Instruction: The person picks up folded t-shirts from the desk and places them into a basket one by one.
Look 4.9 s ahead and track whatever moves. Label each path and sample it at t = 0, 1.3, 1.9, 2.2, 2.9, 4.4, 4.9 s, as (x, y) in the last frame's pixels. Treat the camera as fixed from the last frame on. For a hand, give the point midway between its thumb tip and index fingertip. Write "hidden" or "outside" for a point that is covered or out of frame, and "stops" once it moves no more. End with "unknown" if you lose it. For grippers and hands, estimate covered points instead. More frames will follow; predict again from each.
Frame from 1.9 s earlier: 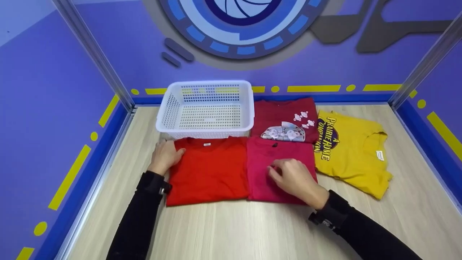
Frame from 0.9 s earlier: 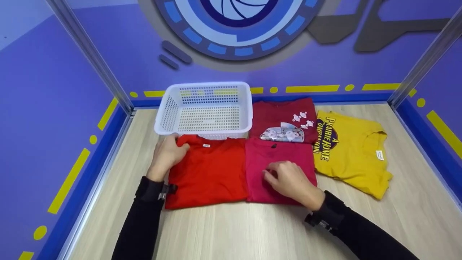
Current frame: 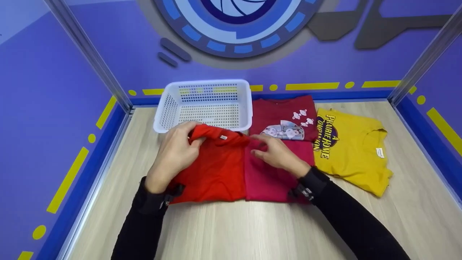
bright red folded t-shirt: (214, 166) (221, 157) (216, 141) (209, 131) (203, 114) stops
left hand: (206, 138) (201, 135) (180, 121) (169, 107) (169, 87) (180, 98) (180, 99)
right hand: (253, 147) (265, 144) (263, 125) (255, 112) (242, 90) (237, 100) (237, 100)

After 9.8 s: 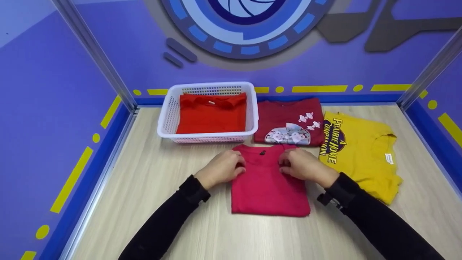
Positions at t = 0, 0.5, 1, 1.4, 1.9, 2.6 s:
pink folded t-shirt: (269, 181) (269, 180) (269, 181) (268, 181) (268, 173) (255, 134)
left hand: (247, 170) (240, 154) (243, 154) (243, 157) (242, 151) (223, 126)
right hand: (282, 170) (293, 154) (291, 156) (290, 155) (295, 146) (292, 122)

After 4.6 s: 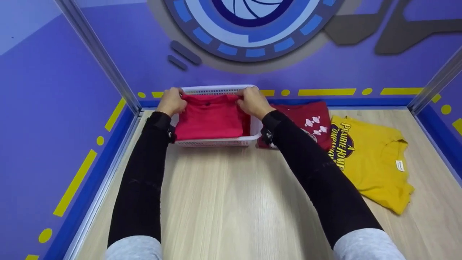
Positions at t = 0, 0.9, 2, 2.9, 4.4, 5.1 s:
dark red t-shirt with floral print: (301, 121) (301, 121) (301, 121) (301, 121) (298, 128) (296, 140)
left hand: (187, 102) (191, 99) (261, 123) (295, 171) (285, 158) (281, 170)
right hand: (239, 102) (244, 98) (279, 116) (332, 149) (311, 149) (306, 163)

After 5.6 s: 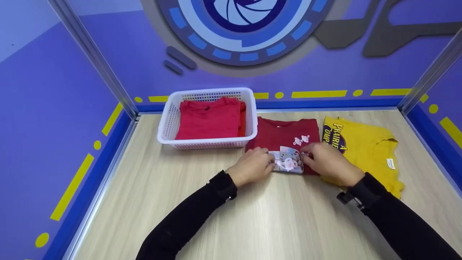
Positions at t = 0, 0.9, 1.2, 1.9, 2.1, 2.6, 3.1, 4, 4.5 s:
dark red t-shirt with floral print: (283, 144) (281, 157) (278, 168) (269, 179) (270, 180) (270, 180) (270, 181) (267, 160) (257, 136)
left hand: (276, 167) (270, 171) (270, 185) (250, 184) (238, 167) (239, 163) (238, 162) (232, 145) (216, 128)
right hand: (301, 158) (293, 165) (290, 175) (292, 173) (298, 156) (294, 154) (293, 155) (300, 135) (296, 120)

